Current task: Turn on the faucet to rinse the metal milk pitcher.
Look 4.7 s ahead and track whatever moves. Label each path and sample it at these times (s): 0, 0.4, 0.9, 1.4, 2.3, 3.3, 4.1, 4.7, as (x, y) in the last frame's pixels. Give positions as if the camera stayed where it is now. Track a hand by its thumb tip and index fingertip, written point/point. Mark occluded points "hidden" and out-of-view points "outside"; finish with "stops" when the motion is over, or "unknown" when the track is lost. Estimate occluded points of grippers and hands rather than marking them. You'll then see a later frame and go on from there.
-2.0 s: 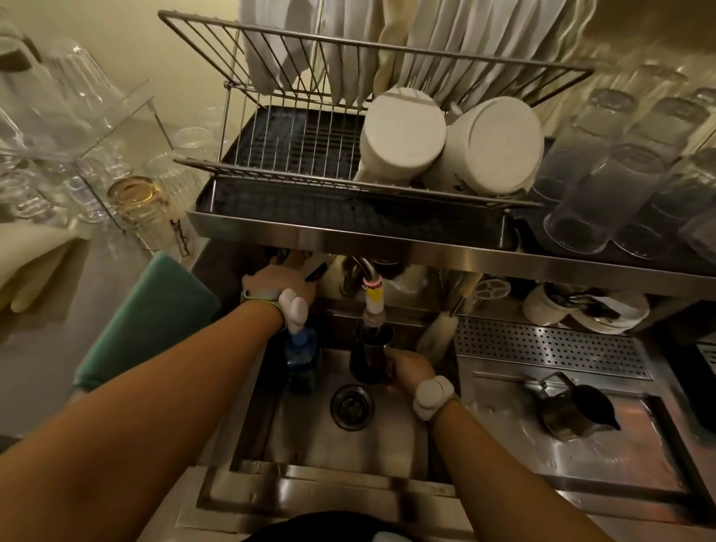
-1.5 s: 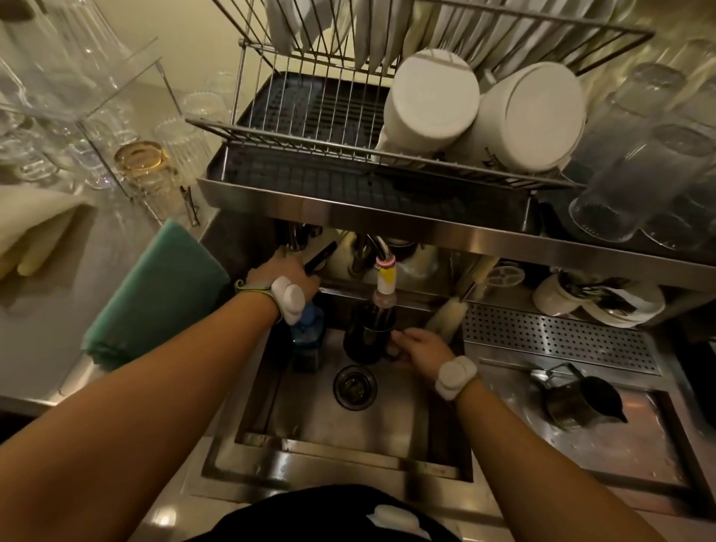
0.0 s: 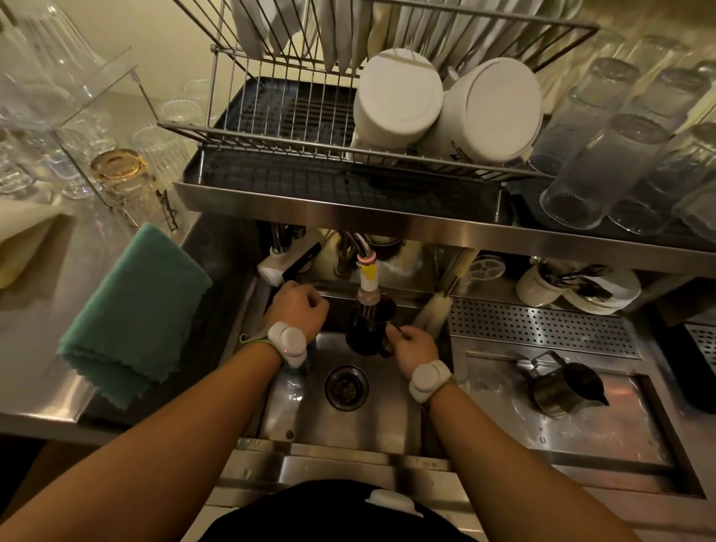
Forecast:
stainless steel milk pitcher: (370, 326) (357, 339) (380, 347) (369, 363) (364, 313) (369, 314) (362, 334) (361, 327)
left hand: (321, 301)/(317, 311) (322, 306)/(319, 316) (328, 314)/(325, 323) (329, 316)/(327, 327) (322, 306)/(322, 318) (324, 298)/(324, 312) (319, 305)/(320, 318) (318, 305)/(320, 319)
right hand: (387, 328)/(386, 344) (382, 328)/(380, 347) (399, 377)/(393, 369) (386, 353)/(387, 366) (379, 314)/(381, 326) (385, 318)/(392, 332) (380, 335)/(384, 350) (379, 325)/(381, 341)

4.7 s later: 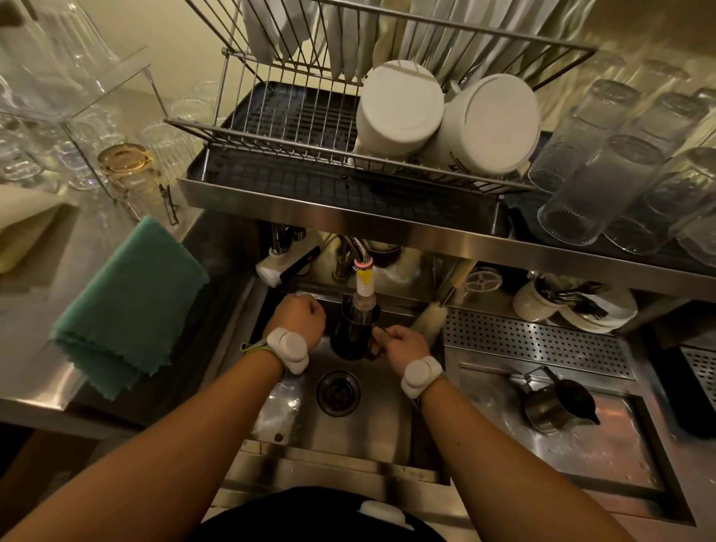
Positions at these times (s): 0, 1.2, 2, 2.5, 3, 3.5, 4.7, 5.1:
stainless steel milk pitcher: (355, 332) (348, 377) (355, 343) (372, 333) (367, 329) (356, 330) (377, 353) (355, 367)
left hand: (313, 307)/(314, 321) (319, 310)/(320, 322) (311, 304)/(310, 317) (314, 309)/(313, 321) (316, 306)/(312, 320) (318, 309)/(317, 319) (335, 318)/(334, 327) (333, 341)/(327, 353)
right hand: (373, 330)/(374, 347) (381, 357)/(374, 370) (381, 336)/(383, 342) (391, 330)/(393, 340) (382, 334)/(386, 344) (375, 339)/(377, 350) (409, 373)/(405, 374) (389, 366)/(379, 375)

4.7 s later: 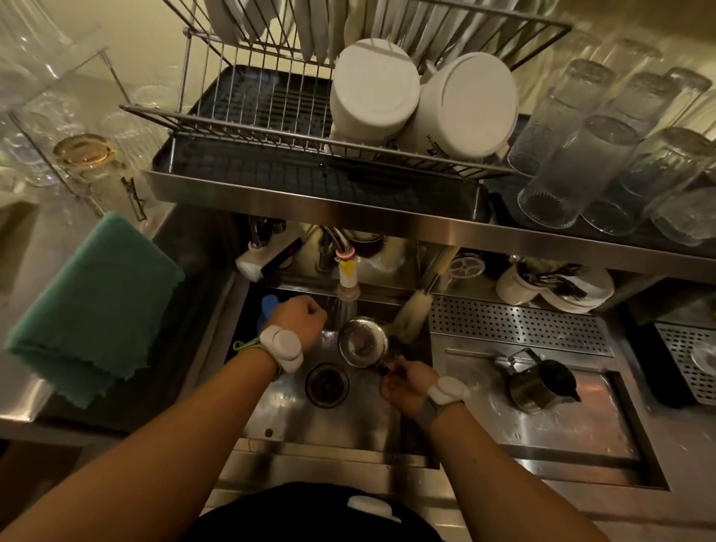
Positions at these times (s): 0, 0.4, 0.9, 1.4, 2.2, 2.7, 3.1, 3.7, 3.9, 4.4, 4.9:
stainless steel milk pitcher: (364, 343) (342, 358) (356, 320) (343, 326) (345, 325) (351, 326) (360, 330) (342, 326) (343, 334) (343, 335) (347, 327)
left hand: (319, 311)/(319, 319) (318, 333)/(313, 346) (321, 314)/(331, 343) (314, 302)/(336, 339) (331, 321)/(323, 305) (336, 308)/(329, 312) (378, 326)/(352, 301) (329, 310)/(317, 307) (318, 309)/(317, 327) (353, 338)/(331, 317) (346, 349)/(336, 306)
right hand: (396, 362)/(392, 363) (376, 356)/(366, 365) (371, 338)/(365, 338) (357, 347)/(358, 333) (363, 298)/(349, 323) (361, 325)/(369, 306) (379, 338)/(362, 344) (367, 302)/(336, 316) (370, 300)/(344, 312) (367, 308)/(351, 321) (366, 340)/(365, 359)

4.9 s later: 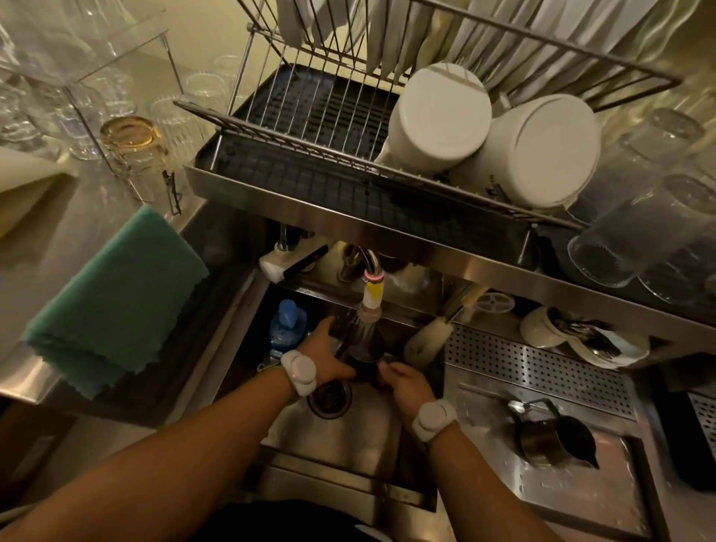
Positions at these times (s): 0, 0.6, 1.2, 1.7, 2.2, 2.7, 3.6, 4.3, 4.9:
stainless steel milk pitcher: (360, 344) (360, 346) (359, 374) (375, 381) (490, 402) (500, 410) stops
stainless steel milk pitcher: (556, 443) (556, 443) (556, 443) (556, 443) (556, 443) (556, 443) (535, 407) (345, 400) (365, 342)
left hand: (358, 369)/(353, 323) (344, 376)/(327, 331) (374, 383)/(341, 351) (426, 383)/(369, 346) (468, 434)/(448, 402) (484, 430)/(457, 407) (577, 480)/(537, 403) (353, 409)/(339, 403) (331, 351)/(320, 365)
right hand: (379, 363)/(374, 381) (375, 354)/(367, 368) (396, 380)/(377, 392) (394, 396)/(379, 402) (516, 422)/(513, 427) (533, 454)/(528, 461) (576, 397)/(574, 395) (382, 395)/(367, 406) (377, 350)/(379, 365)

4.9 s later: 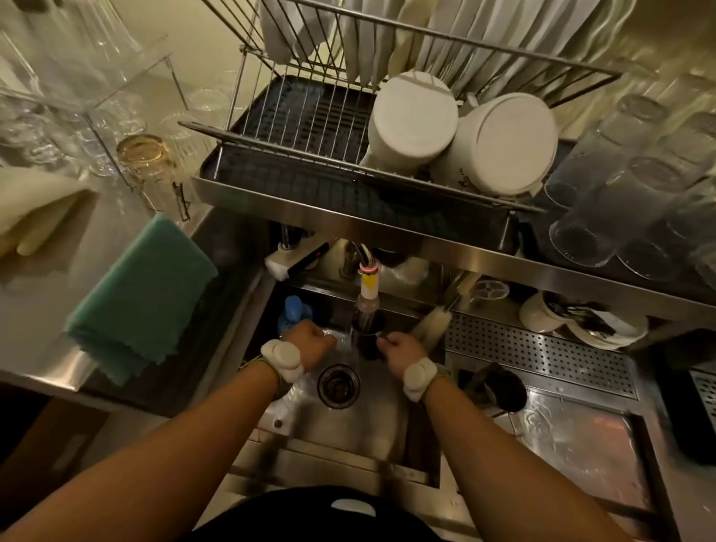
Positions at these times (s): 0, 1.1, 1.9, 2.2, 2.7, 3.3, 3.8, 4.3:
stainless steel milk pitcher: (368, 333) (357, 338) (361, 348) (350, 357) (346, 376) (353, 339) stops
left hand: (334, 340)/(323, 353) (327, 341)/(320, 354) (329, 340)/(324, 353) (329, 328)/(323, 346) (330, 325)/(322, 345) (326, 337)/(315, 351) stops
right hand: (378, 338)/(380, 352) (373, 335)/(373, 353) (393, 343)/(381, 357) (381, 384)/(369, 376) (372, 369)/(368, 376) (373, 338)/(375, 353) (375, 327)/(375, 343) (379, 334)/(379, 350)

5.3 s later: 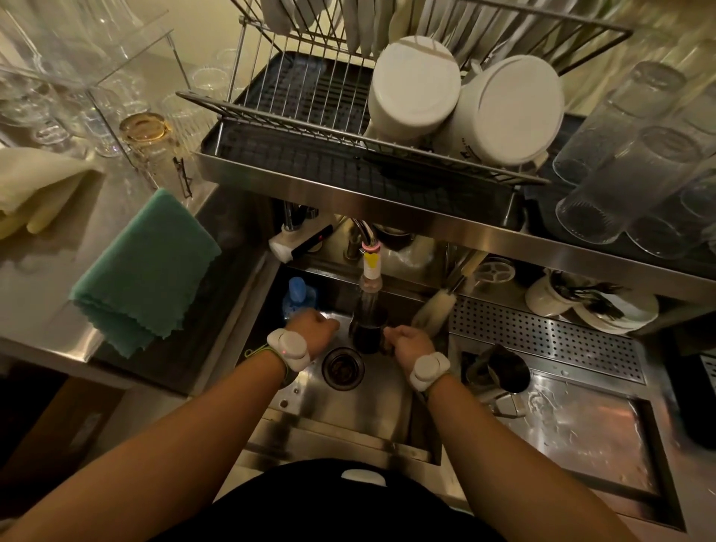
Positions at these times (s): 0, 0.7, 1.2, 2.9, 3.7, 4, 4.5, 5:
stainless steel milk pitcher: (369, 325) (383, 310) (353, 309) (371, 319) (390, 324) (363, 320) (383, 325) (362, 318)
left hand: (335, 325)/(326, 337) (333, 325)/(322, 339) (329, 322)/(320, 339) (330, 329)/(323, 342) (377, 305)/(373, 311) (350, 308)/(353, 316) (374, 296)/(374, 321) (352, 308)/(343, 302)
right hand: (387, 331)/(385, 339) (397, 319)/(397, 318) (372, 307)/(371, 318) (390, 330)/(381, 326) (397, 330)/(390, 325) (378, 297)/(369, 313) (404, 303)/(394, 309) (381, 303)/(372, 317)

